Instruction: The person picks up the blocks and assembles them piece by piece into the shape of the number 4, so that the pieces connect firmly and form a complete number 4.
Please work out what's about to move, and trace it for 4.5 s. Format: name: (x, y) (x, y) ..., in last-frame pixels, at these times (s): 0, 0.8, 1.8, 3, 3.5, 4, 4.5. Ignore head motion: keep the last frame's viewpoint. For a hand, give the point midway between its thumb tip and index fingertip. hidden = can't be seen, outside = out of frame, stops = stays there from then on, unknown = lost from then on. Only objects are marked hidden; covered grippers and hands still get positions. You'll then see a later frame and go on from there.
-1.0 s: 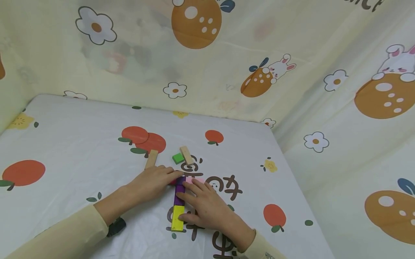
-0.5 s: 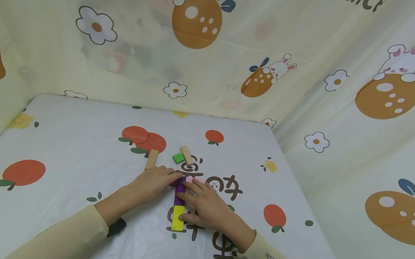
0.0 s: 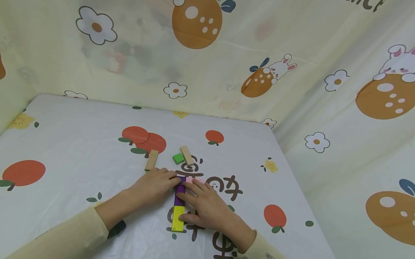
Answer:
left hand: (183, 184) (188, 199) (189, 204) unknown
right hand: (185, 204) (185, 204) (187, 201) (200, 160) (192, 156) stops

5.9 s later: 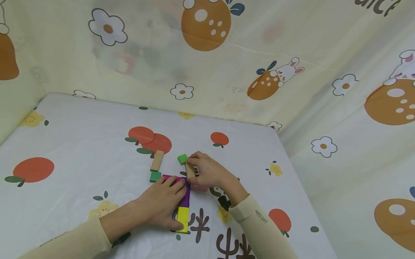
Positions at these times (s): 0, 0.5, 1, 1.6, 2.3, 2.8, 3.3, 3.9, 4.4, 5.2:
left hand: (193, 205) (193, 205) (193, 205) (193, 205) (193, 205) (193, 205) (193, 205) (193, 205) (193, 205) (192, 196)

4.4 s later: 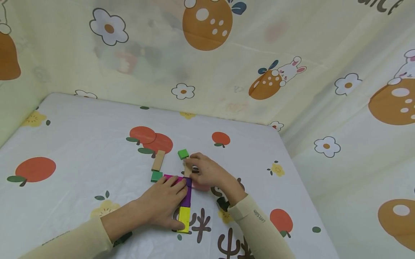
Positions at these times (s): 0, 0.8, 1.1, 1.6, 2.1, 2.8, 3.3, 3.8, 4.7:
left hand: (194, 205) (194, 196) (193, 194) (186, 187) (181, 184) (171, 181) (166, 180) stops
right hand: (194, 166) (193, 168) (192, 168) (192, 170) (192, 171) (188, 184) (187, 193) stops

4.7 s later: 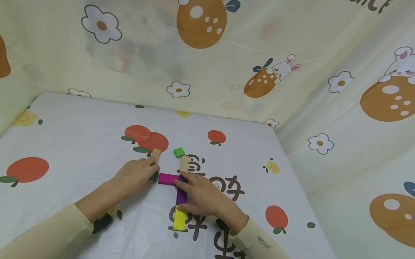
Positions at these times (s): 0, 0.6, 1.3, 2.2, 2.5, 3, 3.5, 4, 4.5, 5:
left hand: (162, 177) (160, 176) (162, 175) (163, 174) (164, 174) (167, 184) (168, 189) stops

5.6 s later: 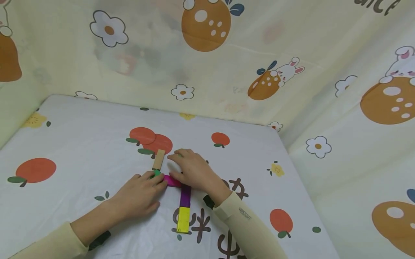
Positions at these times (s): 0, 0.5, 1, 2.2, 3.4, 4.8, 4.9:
long natural wood block: (158, 160) (158, 160) (158, 160) (157, 162) (158, 164) (165, 166) (166, 166)
right hand: (178, 163) (171, 157) (168, 157) (163, 164) (164, 163) (171, 166) (172, 166)

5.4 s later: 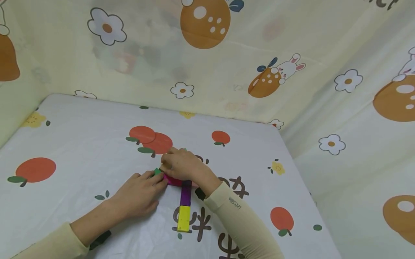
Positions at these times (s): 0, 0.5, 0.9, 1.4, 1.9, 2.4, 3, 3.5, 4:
right hand: (172, 166) (172, 166) (174, 165) (176, 168) (176, 167) (174, 162) (181, 155) (184, 153) (186, 154)

